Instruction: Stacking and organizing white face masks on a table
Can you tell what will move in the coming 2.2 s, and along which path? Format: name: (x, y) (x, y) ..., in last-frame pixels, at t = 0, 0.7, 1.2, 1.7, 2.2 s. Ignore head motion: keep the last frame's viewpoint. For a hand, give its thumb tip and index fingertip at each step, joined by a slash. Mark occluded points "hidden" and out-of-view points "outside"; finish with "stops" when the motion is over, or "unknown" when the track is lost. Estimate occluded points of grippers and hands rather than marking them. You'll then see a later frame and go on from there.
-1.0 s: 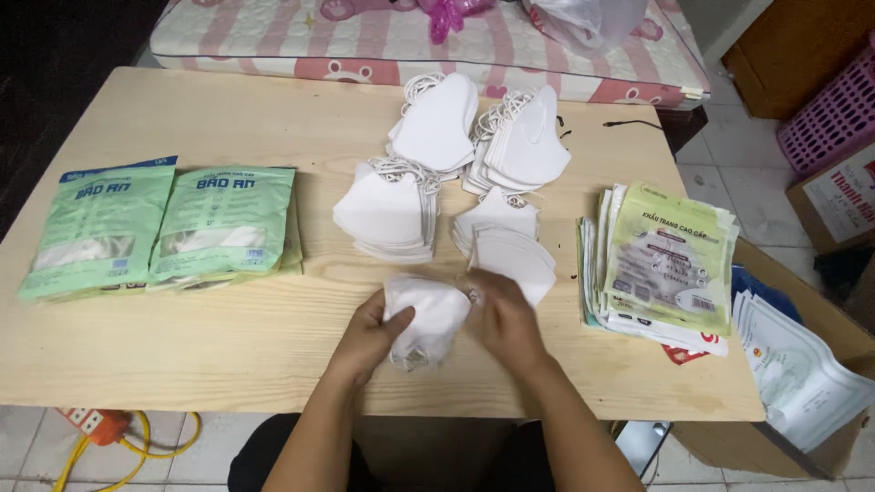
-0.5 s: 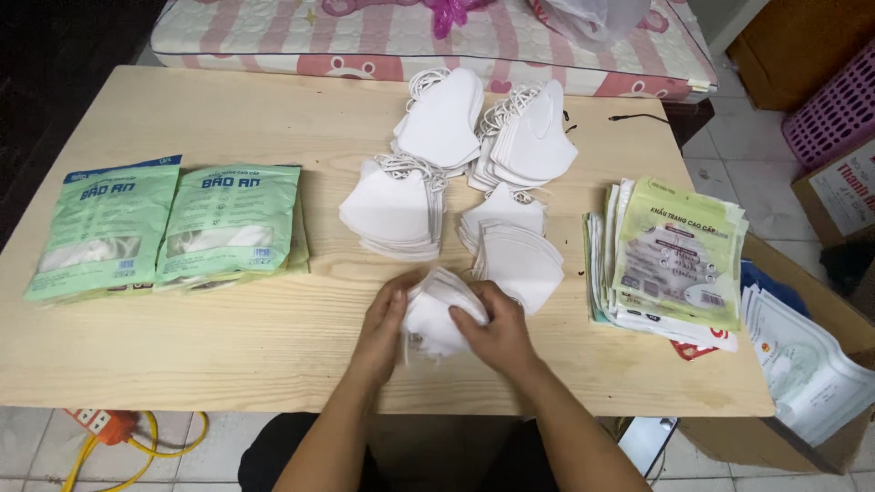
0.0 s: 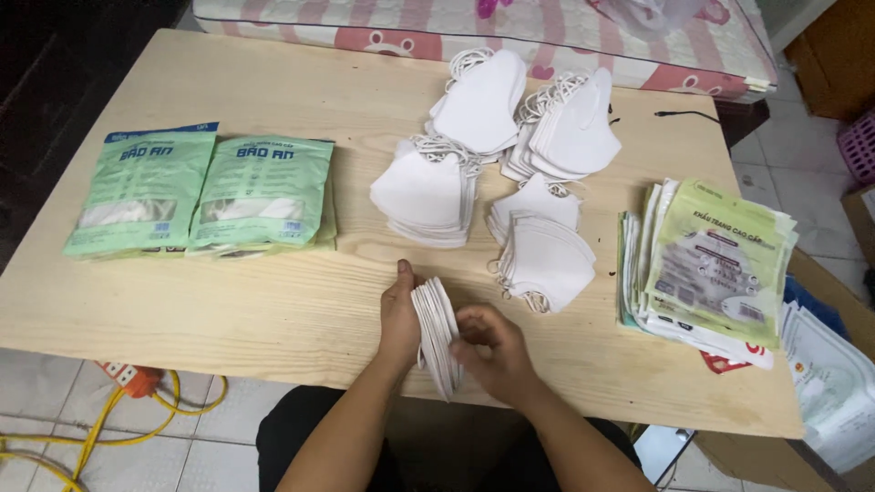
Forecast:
right hand: (453, 344)/(454, 325) (467, 326)/(465, 283) (456, 337)/(452, 307) (448, 341)/(447, 311) (465, 321)/(450, 301)

